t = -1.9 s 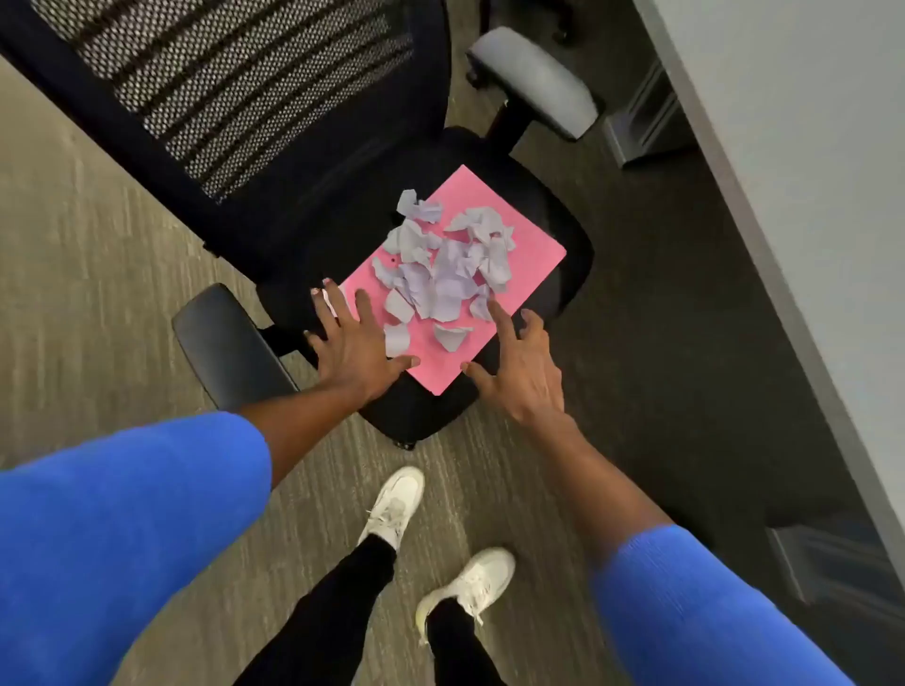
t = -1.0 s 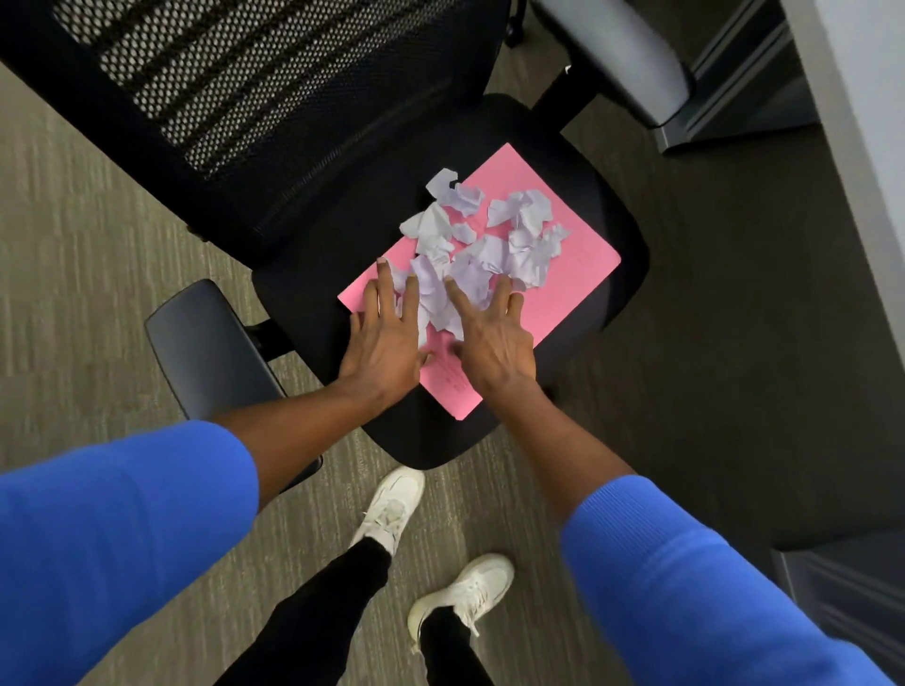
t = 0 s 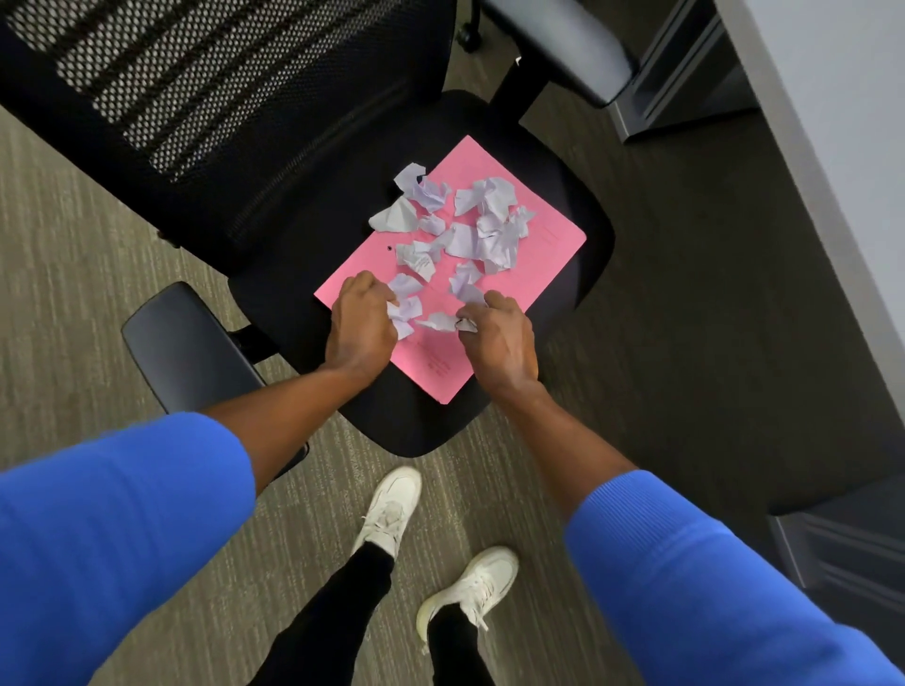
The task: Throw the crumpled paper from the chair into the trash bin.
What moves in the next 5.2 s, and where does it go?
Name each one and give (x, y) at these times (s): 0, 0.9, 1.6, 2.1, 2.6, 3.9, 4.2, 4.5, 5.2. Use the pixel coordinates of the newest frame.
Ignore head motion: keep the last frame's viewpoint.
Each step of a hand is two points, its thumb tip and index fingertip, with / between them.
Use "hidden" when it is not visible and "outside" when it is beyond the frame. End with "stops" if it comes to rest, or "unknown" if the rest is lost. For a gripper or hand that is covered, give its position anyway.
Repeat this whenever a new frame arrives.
bunch of crumpled white paper scraps: (400, 306) (551, 398) (717, 578) (703, 567) hidden hidden hidden hidden hidden
bunch of crumpled white paper scraps: (461, 306) (642, 452) (750, 629) (730, 601) hidden hidden hidden hidden hidden
bunch of crumpled white paper scraps: (409, 242) (409, 242) (409, 242) (409, 242) (409, 242) (409, 242) (409, 242) (421, 239) (431, 270)
bunch of crumpled white paper scraps: (493, 240) (493, 240) (493, 240) (493, 240) (493, 240) (493, 240) (493, 240) (473, 241) (471, 273)
left hand: (380, 318)/(386, 298) (537, 413)/(537, 401) (696, 577)/(706, 571) (678, 583)/(701, 572) (678, 584)/(681, 546) (544, 369)/(549, 365) (465, 287)/(426, 228) (447, 269)/(424, 211) (408, 271)/(419, 261)
right hand: (473, 328)/(467, 315) (614, 467)/(618, 447) (716, 631)/(717, 627) (705, 600)/(704, 597) (701, 597)/(708, 578) (575, 401)/(601, 355) (497, 320)/(527, 253) (459, 280)/(475, 221) (488, 276)/(486, 277)

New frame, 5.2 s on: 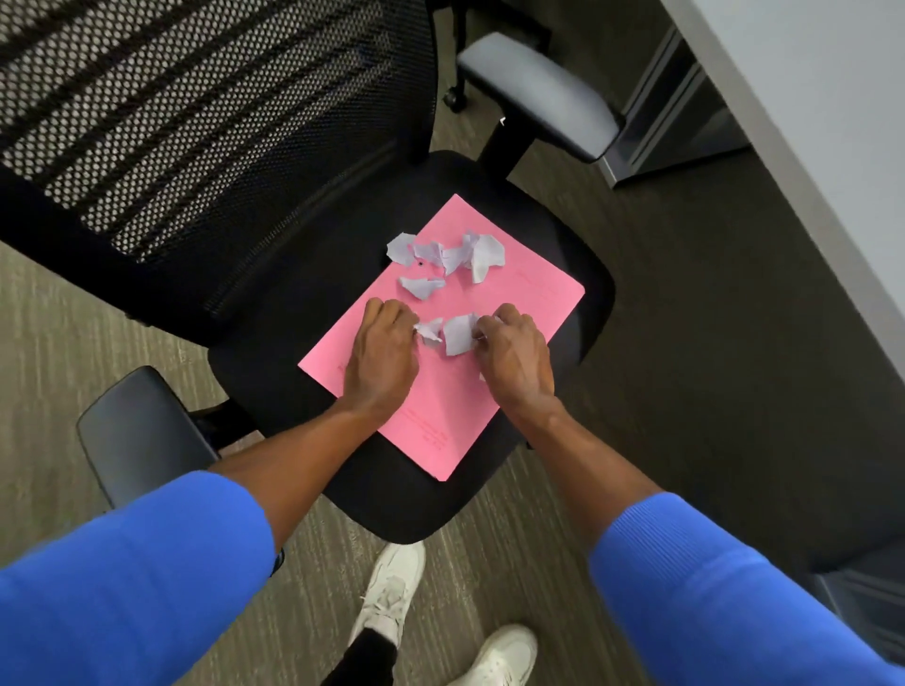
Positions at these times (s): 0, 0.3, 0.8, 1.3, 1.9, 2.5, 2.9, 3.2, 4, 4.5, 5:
bunch of crumpled white paper scraps: (423, 331) (433, 343) (615, 483) (759, 650) (771, 685) hidden hidden hidden hidden hidden hidden
bunch of crumpled white paper scraps: (465, 334) (507, 363) (641, 525) (742, 677) outside hidden hidden hidden hidden hidden hidden
bunch of crumpled white paper scraps: (416, 262) (416, 262) (416, 262) (416, 262) (416, 262) (416, 262) (416, 262) (416, 262) (416, 262) (429, 275) (428, 302)
bunch of crumpled white paper scraps: (478, 255) (478, 255) (478, 255) (478, 255) (478, 255) (478, 255) (478, 255) (478, 255) (478, 255) (464, 258) (472, 291)
left hand: (397, 336)/(409, 324) (404, 349)/(416, 337) (572, 479)/(594, 469) (705, 625)/(718, 616) (737, 664)/(752, 646) (709, 678)/(718, 636) (709, 652)/(705, 640) (656, 572)/(653, 566) (469, 354)/(412, 277) (451, 314)/(442, 248) (422, 304)/(422, 294)
right hand: (483, 337)/(481, 338) (516, 368)/(517, 358) (647, 530)/(648, 523) (748, 683)/(751, 679) outside outside/(767, 672) (729, 644)/(736, 630) (677, 568)/(691, 543) (512, 383)/(541, 332) (453, 292)/(457, 225) (477, 295)/(474, 287)

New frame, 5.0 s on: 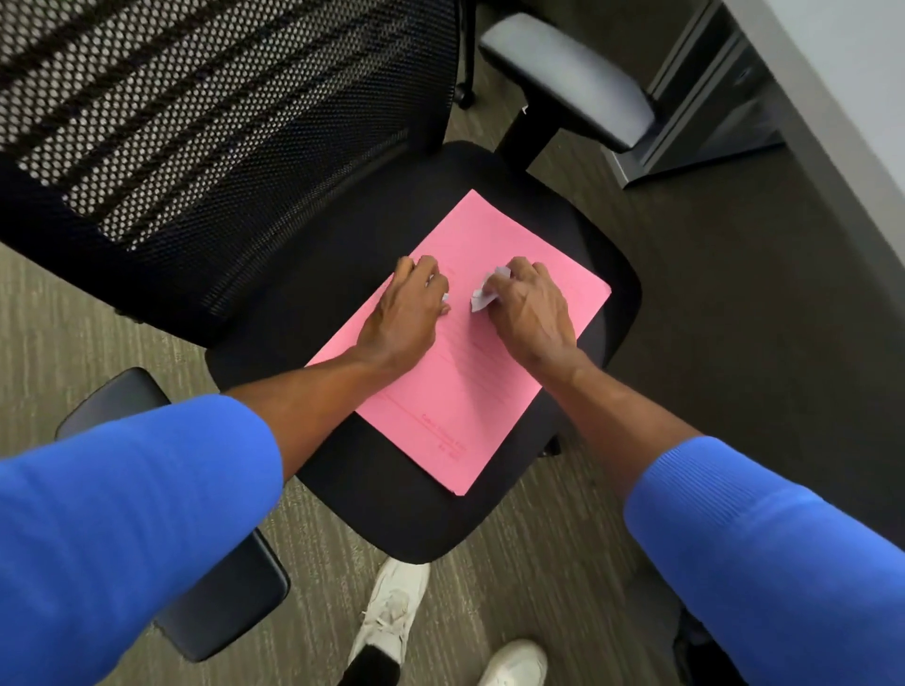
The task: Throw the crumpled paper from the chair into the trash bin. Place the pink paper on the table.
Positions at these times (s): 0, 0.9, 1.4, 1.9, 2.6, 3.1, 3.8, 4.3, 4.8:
bunch of crumpled white paper scraps: (443, 301) (641, 495) (736, 632) (794, 684) hidden hidden hidden hidden hidden
bunch of crumpled white paper scraps: (489, 290) (661, 535) (761, 673) outside hidden hidden hidden hidden hidden
pink paper folder: (461, 338) (461, 338) (461, 338) (461, 338) (461, 338) (461, 338) (461, 338) (466, 334) (485, 373)
left hand: (437, 304)/(437, 293) (639, 496)/(644, 493) (721, 638)/(726, 630) outside outside/(748, 661) (672, 662)/(659, 648) (554, 428)/(525, 438) (440, 327)/(382, 278) (425, 349)/(401, 333)
right hand: (498, 294)/(493, 285) (662, 565)/(665, 539) outside/(771, 681) outside outside (735, 682)/(743, 657) (595, 489)/(606, 455) (506, 408)/(546, 390) (552, 451)/(597, 409)

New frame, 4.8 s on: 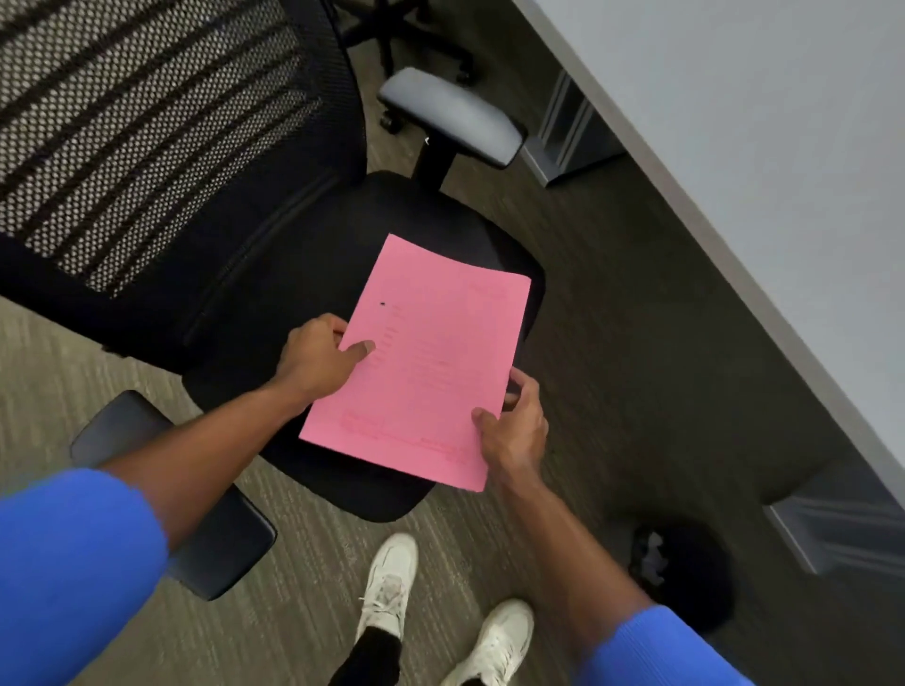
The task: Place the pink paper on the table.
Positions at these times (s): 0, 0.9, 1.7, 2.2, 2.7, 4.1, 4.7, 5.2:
pink paper folder: (426, 361) (643, 523) (822, 540) outside outside outside outside outside
left hand: (369, 346)/(348, 336) (604, 491)/(600, 465) (788, 537)/(789, 462) (839, 289)/(855, 219) (879, 103)/(885, 60) outside outside outside
right hand: (482, 413)/(513, 374) (788, 650)/(845, 581) outside outside outside outside outside outside

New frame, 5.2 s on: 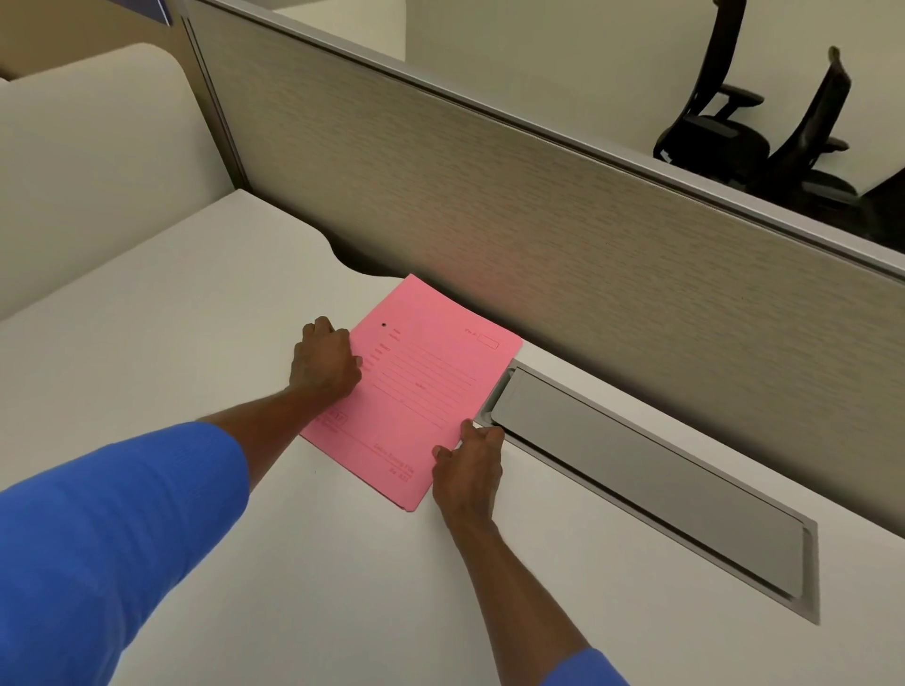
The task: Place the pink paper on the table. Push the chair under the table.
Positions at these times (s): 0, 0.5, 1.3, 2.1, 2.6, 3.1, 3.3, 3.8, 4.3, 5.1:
left hand: (359, 358)/(340, 346) (361, 356)/(334, 338) (227, 636)/(193, 661) outside outside unknown
right hand: (442, 449)/(455, 430) (445, 447)/(467, 421) outside/(387, 668) outside outside unknown

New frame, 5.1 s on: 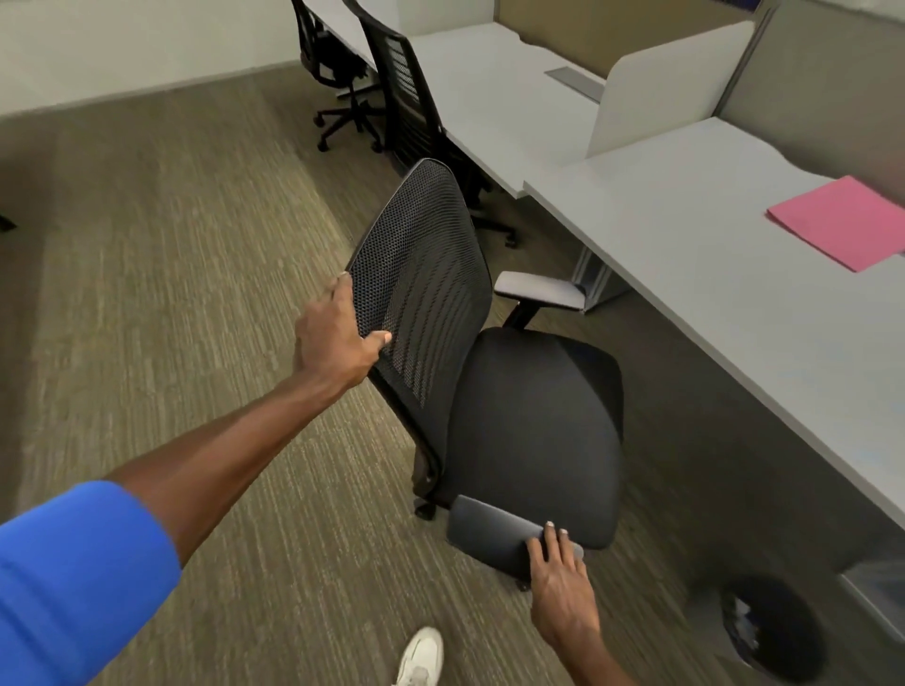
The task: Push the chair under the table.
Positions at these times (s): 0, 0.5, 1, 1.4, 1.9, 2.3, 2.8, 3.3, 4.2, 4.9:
black mesh office chair: (474, 400) (493, 429) (505, 440) (511, 436) (515, 431) (522, 431) (549, 429) (595, 414) (662, 408) (682, 403)
left hand: (392, 333)/(342, 274) (463, 433)/(385, 373) (431, 424)/(421, 396) (398, 358)/(411, 307) (394, 337)/(419, 286) (420, 334)/(436, 284) (469, 337)/(473, 288) (548, 320)/(545, 273) (673, 303)/(653, 262) (717, 293)/(687, 258)
right hand: (541, 584)/(532, 533) (479, 549)/(516, 481) (467, 546)/(517, 482) (435, 473)/(498, 473) (474, 420)/(503, 473) (522, 420)/(541, 471) (591, 419)/(606, 466) (688, 398)/(695, 439) (843, 377)/(847, 414) (886, 365)/(890, 403)

